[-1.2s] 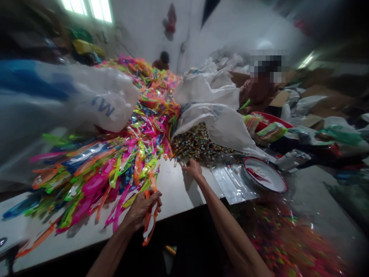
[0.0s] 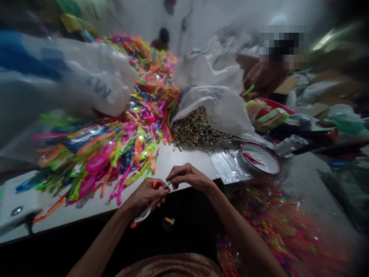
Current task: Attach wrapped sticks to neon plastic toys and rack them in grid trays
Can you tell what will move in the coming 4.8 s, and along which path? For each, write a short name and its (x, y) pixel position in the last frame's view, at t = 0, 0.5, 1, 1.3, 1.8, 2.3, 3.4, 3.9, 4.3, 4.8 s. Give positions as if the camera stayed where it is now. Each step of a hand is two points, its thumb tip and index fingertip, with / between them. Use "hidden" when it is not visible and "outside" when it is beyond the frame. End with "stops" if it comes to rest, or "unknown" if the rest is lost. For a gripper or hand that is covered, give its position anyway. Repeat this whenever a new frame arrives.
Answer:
orange plastic toy: (147, 208) (147, 186) hidden hidden hidden hidden hidden hidden hidden hidden
orange plastic toy: hidden hidden hidden (152, 170) (146, 195) (150, 190) hidden hidden hidden hidden
orange plastic toy: hidden hidden hidden hidden hidden hidden (168, 131) (170, 137) (167, 152) (153, 175)
gold wrapped stick: hidden hidden hidden (181, 146) (166, 173) (166, 178) hidden hidden hidden hidden
left hand: (169, 189)/(168, 192) (167, 177)/(165, 187) (134, 147)/(136, 144) (157, 177)/(160, 168) (168, 182)/(168, 183) (166, 185)/(163, 189) (131, 146)/(130, 138) (167, 154)/(166, 155) (168, 149)/(169, 152) (166, 163)/(164, 160)
right hand: (174, 182)/(167, 180) (170, 176)/(165, 175) (180, 146)/(178, 144) (183, 150)/(181, 149) (168, 168)/(168, 169) (169, 171)/(169, 175) (167, 136)/(171, 132) (170, 144)/(169, 147) (166, 159)/(164, 162) (176, 171)/(173, 157)

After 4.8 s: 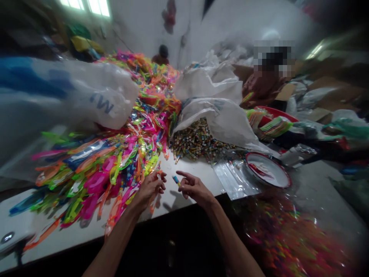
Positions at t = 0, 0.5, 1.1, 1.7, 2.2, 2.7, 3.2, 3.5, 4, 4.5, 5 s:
orange plastic toy: (155, 194) (150, 218) (153, 212) (153, 205) (143, 193) hidden hidden hidden hidden hidden hidden
pink plastic toy: hidden hidden hidden hidden hidden hidden hidden (163, 154) (164, 184) (164, 202) (159, 212)
blue wrapped stick: (176, 180) (172, 188) (174, 194) (172, 195) (158, 182) hidden hidden hidden hidden hidden hidden
silvery wrapped stick: hidden hidden hidden hidden hidden hidden (183, 162) (187, 164) (191, 164) (185, 179) (184, 186)
left hand: (168, 180)/(166, 176) (168, 192)/(168, 196) (167, 206)/(170, 206) (172, 195)/(167, 205) (159, 184)/(152, 193) (161, 144)/(161, 145) unknown
right hand: (179, 188)/(175, 173) (176, 186)/(172, 190) (177, 191)/(177, 197) (172, 192)/(175, 199) (159, 179)/(160, 185) (177, 156)/(176, 153) (185, 165)/(183, 161) (190, 164)/(189, 165) (189, 166)/(188, 166) (191, 173)/(189, 177) (188, 180)/(186, 185)

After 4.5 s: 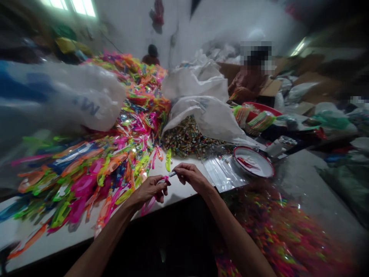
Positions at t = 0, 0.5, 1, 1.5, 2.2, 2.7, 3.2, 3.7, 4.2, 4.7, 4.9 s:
pink plastic toy: (151, 199) (146, 208) (144, 208) hidden hidden hidden hidden hidden hidden hidden hidden
yellow-green plastic toy: (168, 160) (168, 160) (168, 160) (168, 160) (151, 178) (143, 193) (140, 200) hidden hidden hidden hidden
pink plastic toy: (153, 158) (153, 158) (153, 158) (153, 158) (153, 158) (153, 158) (153, 158) (153, 158) (158, 150) (156, 160) (160, 169)
orange plastic toy: (160, 154) (160, 154) (160, 154) (160, 154) (160, 154) (160, 154) (160, 154) (160, 154) (163, 156) (167, 158) (169, 164)
silvery wrapped stick: (171, 175) (171, 182) (169, 187) hidden hidden hidden hidden hidden hidden hidden hidden
gold wrapped stick: hidden hidden hidden hidden (167, 156) (161, 172) (161, 180) hidden hidden hidden hidden
left hand: (170, 182)/(169, 186) (169, 191)/(167, 196) (167, 189)/(162, 202) (141, 157)/(138, 154) (158, 160)/(158, 163) (160, 178)/(160, 182) (160, 182)/(160, 193) unknown
right hand: (176, 169)/(175, 173) (174, 176)/(173, 180) (170, 182)/(170, 186) (170, 162)/(173, 164) (167, 157)/(168, 157) (165, 168)/(163, 172) (164, 178)/(161, 180) (162, 165)/(162, 158) (160, 155)/(162, 151) (173, 167)/(172, 168) (174, 168)/(173, 171)

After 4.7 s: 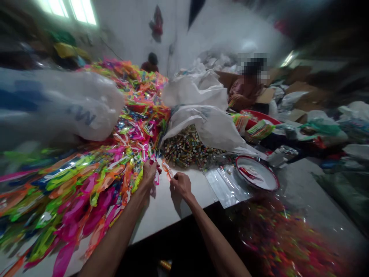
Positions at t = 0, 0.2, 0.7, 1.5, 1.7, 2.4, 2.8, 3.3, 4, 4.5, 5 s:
pink plastic toy: (156, 172) (160, 183) (159, 192) (153, 220) (152, 222) (151, 226) (153, 218) (140, 184) (145, 249) (146, 245) (138, 249)
orange plastic toy: (167, 170) (170, 178) (164, 197) (155, 232) (151, 240) (149, 245) (151, 232) hidden hidden hidden hidden
foil wrapped stick: hidden hidden hidden (182, 177) (171, 196) (171, 203) (166, 207) hidden hidden hidden hidden
silvery wrapped stick: hidden hidden hidden hidden hidden hidden hidden (175, 171) (172, 214) (170, 215) (167, 220)
left hand: (159, 163)/(159, 163) (167, 166)/(163, 171) (169, 173)/(166, 175) (168, 198)/(166, 202) (170, 202)/(170, 206) (171, 210)/(172, 214) (168, 206)/(161, 218) (151, 183)/(147, 183) (175, 225)/(172, 228) (174, 228)/(172, 230) (168, 221)/(168, 235)
right hand: (174, 180)/(173, 180) (175, 182)/(174, 185) (182, 170)/(181, 169) (177, 178)/(179, 178) (171, 190)/(173, 181) (172, 198)/(174, 190) (167, 196)/(170, 191) (175, 174)/(174, 174) (176, 211)/(172, 210) (176, 215)/(171, 209) (172, 224)/(167, 217)

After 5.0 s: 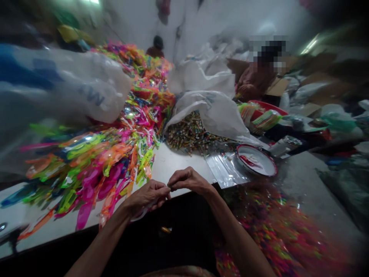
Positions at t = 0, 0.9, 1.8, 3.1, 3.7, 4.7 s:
bunch of neon plastic toys: hidden hidden (154, 166) (157, 183) (157, 190) (153, 194)
blue wrapped stick: hidden hidden hidden hidden (172, 173) (169, 188)
left hand: (171, 189)/(170, 201) (159, 175)/(164, 170) (165, 157)/(162, 160) (168, 170)/(164, 168) (171, 183)/(167, 183) (160, 199)/(155, 197)
right hand: (174, 190)/(170, 186) (152, 139)/(155, 135) (161, 179)/(162, 165) (189, 152)/(187, 151) (175, 169)/(174, 171) (170, 192)/(172, 195)

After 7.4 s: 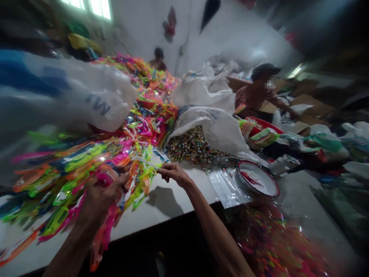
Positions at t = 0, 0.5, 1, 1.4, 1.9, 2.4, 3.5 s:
bunch of neon plastic toys: (107, 185) (128, 190) (138, 197) (147, 208) (150, 212) (154, 217) (140, 211)
green plastic toy: (148, 163) (147, 188) (145, 214) (144, 234) (145, 238) (148, 243) hidden
foil wrapped stick: hidden hidden (168, 196) (169, 200) (173, 209) (174, 218) hidden
left hand: (129, 176)/(125, 179) (141, 174)/(134, 173) (155, 189)/(152, 183) (161, 212)/(161, 203) (164, 220)/(158, 222) (166, 227)/(165, 225) (152, 191)/(150, 187)
right hand: (159, 171)/(161, 176) (154, 202)/(153, 209) (168, 196)/(162, 201) (173, 197)/(169, 198) (176, 204)/(172, 207) (176, 219)/(174, 220) (163, 157)/(163, 156)

